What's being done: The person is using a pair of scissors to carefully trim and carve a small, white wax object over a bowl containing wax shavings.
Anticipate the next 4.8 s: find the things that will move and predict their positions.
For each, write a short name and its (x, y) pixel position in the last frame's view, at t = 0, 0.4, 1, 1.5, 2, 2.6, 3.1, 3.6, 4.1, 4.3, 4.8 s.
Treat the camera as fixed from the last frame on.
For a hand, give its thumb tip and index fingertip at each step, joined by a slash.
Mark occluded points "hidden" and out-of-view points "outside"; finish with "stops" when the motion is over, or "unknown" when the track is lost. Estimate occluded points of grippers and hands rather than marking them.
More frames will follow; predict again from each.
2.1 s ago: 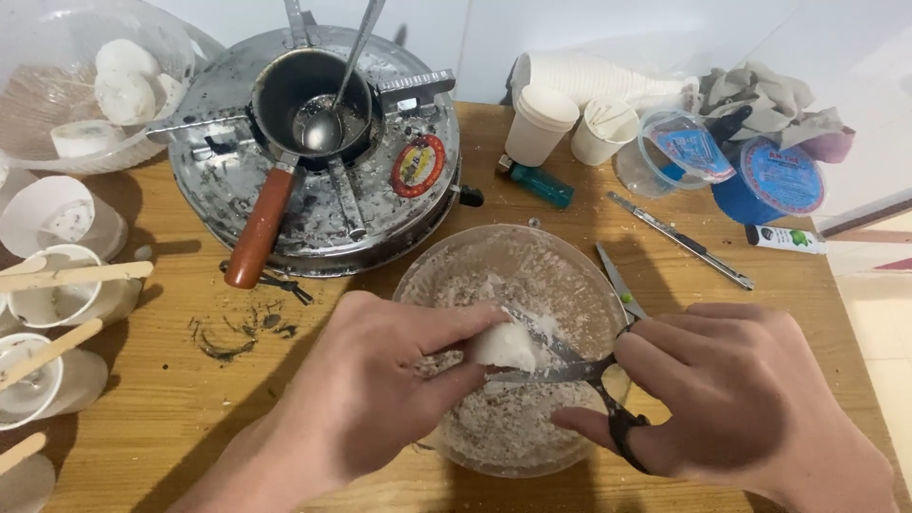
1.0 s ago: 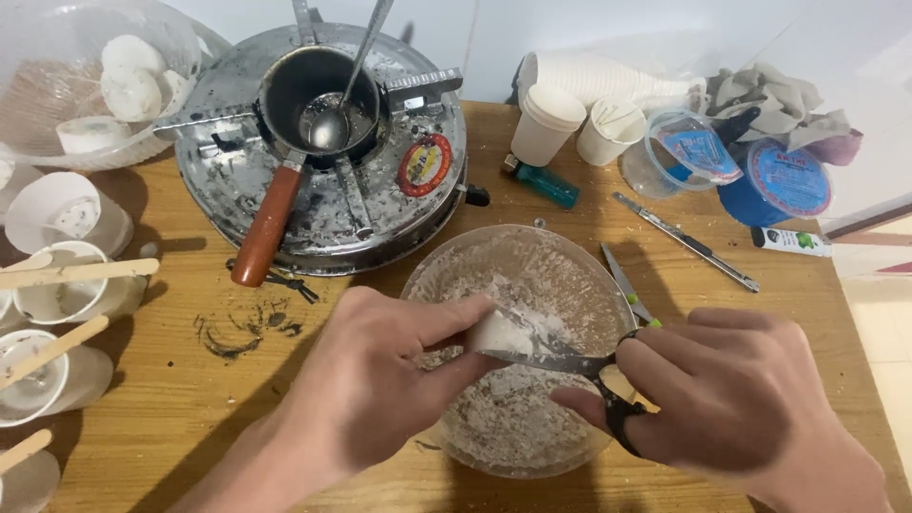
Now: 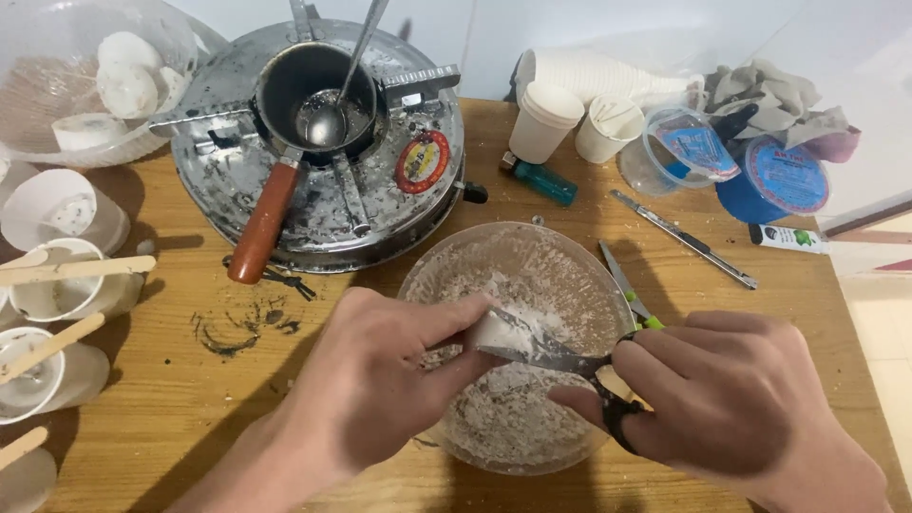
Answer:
white wax piece: (499, 333) (507, 342) (492, 320) (508, 345) (492, 316) (499, 330) (485, 325) (512, 339) (487, 328) (484, 317) (513, 357)
left hand: (506, 352)/(503, 299) (504, 366)/(508, 304) (507, 340)/(492, 338) (512, 358)/(507, 346) (501, 340)/(488, 296) (511, 348)/(498, 328) (498, 320)/(471, 312) (527, 351)/(493, 357) (497, 335)/(478, 315) (488, 334)/(477, 324) (529, 387)/(525, 343)
right hand: (550, 386)/(664, 405) (547, 403)/(656, 392) (567, 361)/(683, 395) (546, 393)/(647, 398) (554, 395)/(672, 405) (535, 415)/(653, 416) (540, 411)/(649, 441) (528, 416)/(652, 427) (546, 414)/(644, 436) (556, 414)/(666, 430) (549, 417)/(660, 415)

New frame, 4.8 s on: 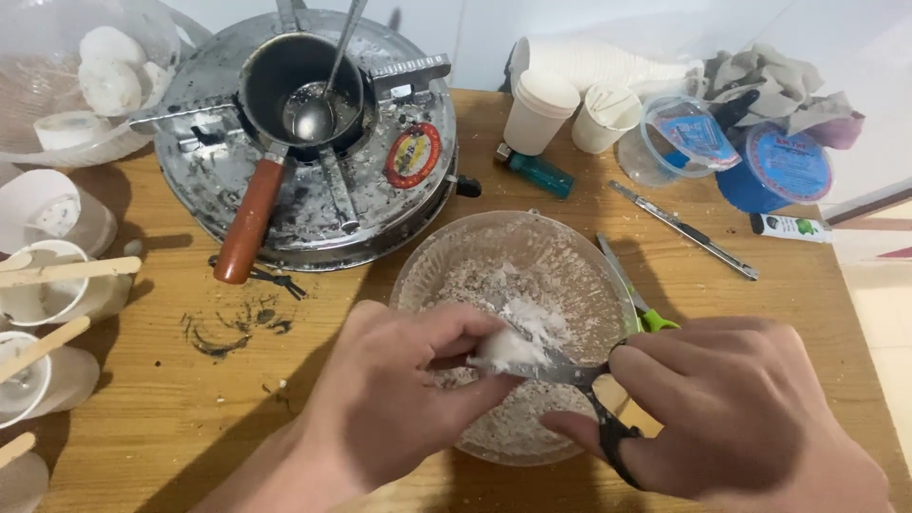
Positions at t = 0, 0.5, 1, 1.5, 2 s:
black-handled scissors: (577, 376) (578, 367) (605, 337) (620, 311) (638, 323)
white wax piece: (506, 352) (482, 321) (481, 299) (583, 297) (567, 304)
left hand: (522, 383)/(517, 338) (495, 339)/(475, 331) (483, 320)/(465, 328) (607, 317)/(538, 323) (584, 309)/(528, 322)
right hand: (544, 413)/(656, 409) (546, 404)/(658, 416) (587, 381)/(704, 387) (689, 312)/(704, 355) (677, 376)/(715, 340)

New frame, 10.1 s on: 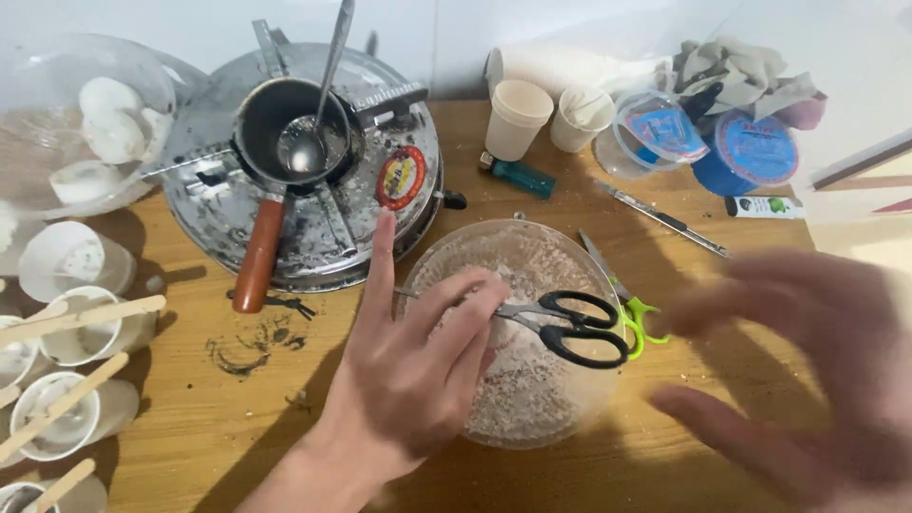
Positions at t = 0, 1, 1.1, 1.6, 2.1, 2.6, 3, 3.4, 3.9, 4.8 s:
black-handled scissors: (533, 313) (533, 284) (563, 254) (585, 260) (582, 303) (563, 326) (556, 335) (568, 321) (586, 312) (597, 301)
white wax piece: (497, 331) (491, 313) (495, 324) (481, 302) (490, 314) (499, 329) (495, 330) (493, 329) (495, 322) (498, 319)
left hand: (496, 310)/(495, 314) (486, 326)/(500, 284) (494, 345)/(499, 305) (490, 329)/(465, 284) (482, 327)/(480, 287) (483, 334)/(481, 289) (481, 342)/(469, 302) (482, 332)/(464, 294) (488, 337)/(487, 290) (486, 325)/(479, 286)

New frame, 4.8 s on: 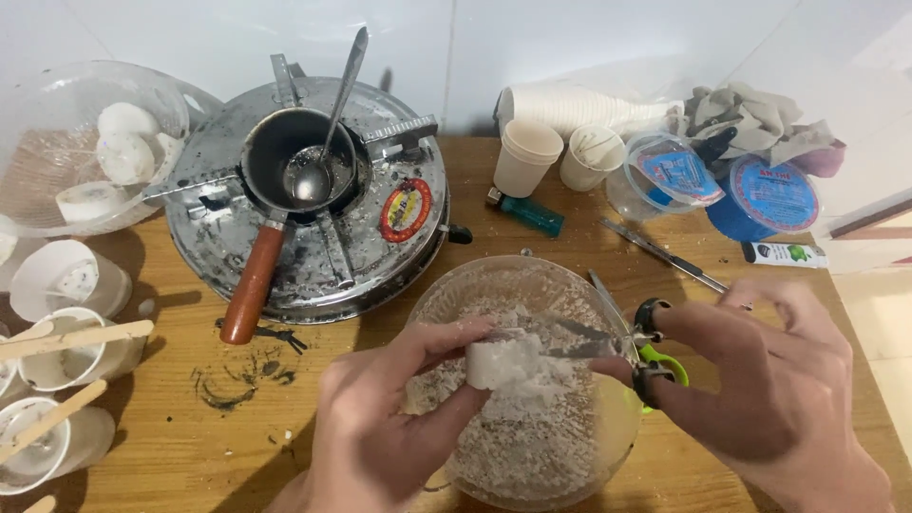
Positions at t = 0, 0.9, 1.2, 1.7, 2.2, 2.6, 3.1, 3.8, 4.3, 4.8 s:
black-handled scissors: (613, 346) (594, 394) (591, 401) (587, 403) (588, 395) (585, 403) (588, 399) (593, 408) (596, 400) (589, 419)
white wax piece: (503, 361) (517, 382) (516, 383) (517, 380) (505, 373) stops
left hand: (490, 366)/(484, 323) (506, 387)/(497, 348) (495, 391)/(487, 349) (518, 413)/(489, 375) (509, 391)/(474, 360) (506, 387)/(475, 365) (508, 386)/(475, 365) (513, 389)/(480, 370) (503, 380)/(475, 364) (511, 397)/(482, 364)
right hand: (602, 367)/(672, 312) (559, 446)/(645, 370) (563, 457)/(643, 379) (558, 459)/(654, 401) (563, 443)/(662, 406) (553, 452)/(658, 412) (565, 448)/(658, 411) (565, 461)/(664, 423) (566, 475)/(664, 408) (561, 492)/(655, 428)

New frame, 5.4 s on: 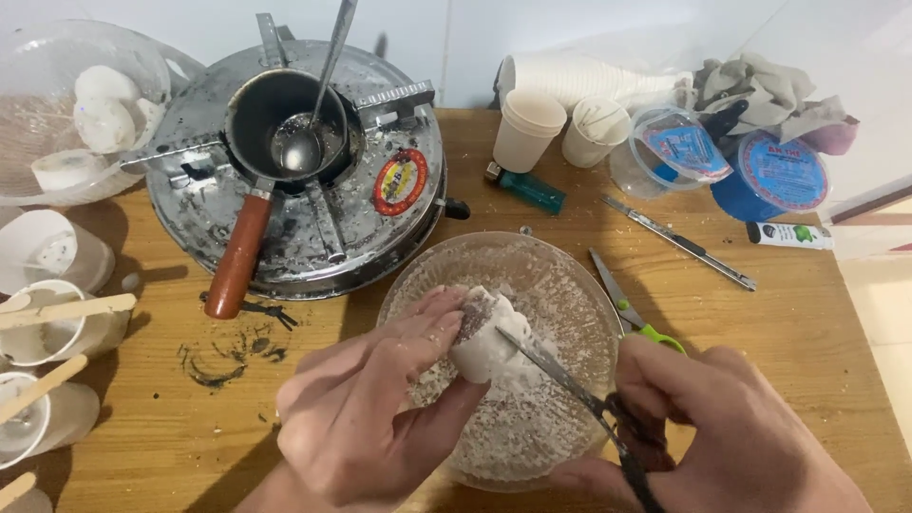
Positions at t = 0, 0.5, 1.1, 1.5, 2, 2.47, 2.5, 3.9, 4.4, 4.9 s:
black-handled scissors: (591, 403) (588, 404) (584, 400) (590, 405) (593, 403) (592, 399) (592, 399) (608, 370) (575, 338) (583, 337)
white wax piece: (489, 336) (508, 356) (503, 350) (504, 353) (505, 357) (509, 362) (509, 361) (479, 311) (459, 302) (455, 298)
left hand: (479, 352)/(454, 331) (510, 371)/(476, 346) (504, 366)/(472, 343) (506, 358)/(474, 346) (512, 364)/(477, 356) (512, 367)/(482, 357) (511, 370)/(482, 355) (462, 317)/(456, 299) (473, 312)/(442, 296) (463, 311)/(435, 302)
right hand: (557, 467)/(669, 422) (545, 479)/(660, 421) (551, 494)/(656, 420) (551, 474)/(671, 429) (557, 484)/(675, 426) (555, 466)/(653, 436) (555, 466)/(658, 436) (660, 381)/(696, 350) (651, 301)/(667, 338) (664, 292)/(666, 317)

